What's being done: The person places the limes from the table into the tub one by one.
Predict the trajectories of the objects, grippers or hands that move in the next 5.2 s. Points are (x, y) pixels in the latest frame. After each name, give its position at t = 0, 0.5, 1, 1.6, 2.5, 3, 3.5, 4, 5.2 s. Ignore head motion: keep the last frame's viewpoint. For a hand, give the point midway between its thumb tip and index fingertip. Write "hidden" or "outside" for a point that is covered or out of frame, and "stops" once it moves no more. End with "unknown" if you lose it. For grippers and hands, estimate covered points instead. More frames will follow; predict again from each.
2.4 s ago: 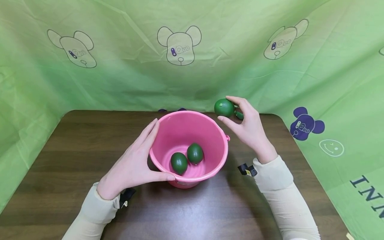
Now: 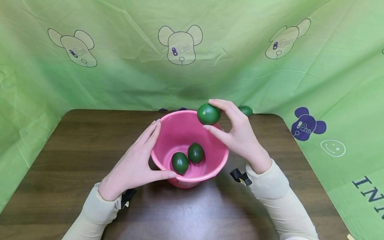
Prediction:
green lime: (209, 114) (204, 117) (200, 119) (194, 128) (178, 154) stops
right hand: (218, 116) (212, 119) (208, 122) stops

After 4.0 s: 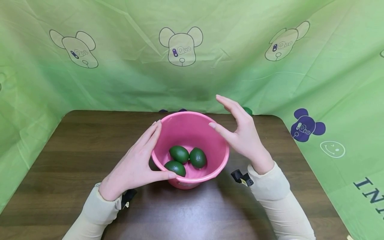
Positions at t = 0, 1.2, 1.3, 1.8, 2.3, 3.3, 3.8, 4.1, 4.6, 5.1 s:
right hand: (224, 112) (240, 103) (240, 103) (244, 102) (248, 100) (253, 101) (254, 102) (255, 103) unknown

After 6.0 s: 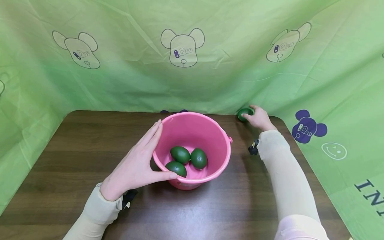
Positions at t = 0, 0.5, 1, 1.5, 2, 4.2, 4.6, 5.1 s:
green lime: (245, 115) (245, 115) (245, 116) (243, 116) (242, 116) (244, 109) stops

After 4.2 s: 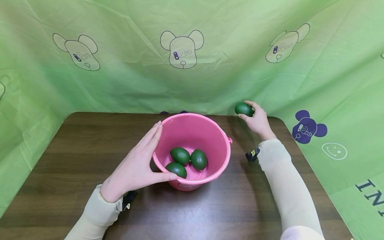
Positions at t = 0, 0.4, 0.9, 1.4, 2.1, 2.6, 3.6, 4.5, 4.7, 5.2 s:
green lime: (244, 109) (243, 108) (243, 107) (243, 106) (242, 106) (240, 107) (236, 108) (233, 109) (232, 109) (230, 111)
right hand: (252, 107) (251, 105) (251, 104) (251, 103) (251, 104) (249, 104) (245, 106) (242, 108) (241, 109) (239, 110)

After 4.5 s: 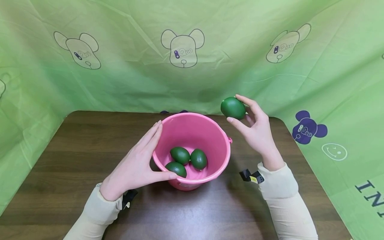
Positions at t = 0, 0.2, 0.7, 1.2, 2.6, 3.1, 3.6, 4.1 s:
green lime: (233, 108) (232, 109) (230, 110) (228, 112) (219, 121) (215, 126) (211, 130) (208, 135)
right hand: (242, 108) (241, 108) (239, 110) (238, 112) (228, 123) (224, 127) (220, 132) (217, 138)

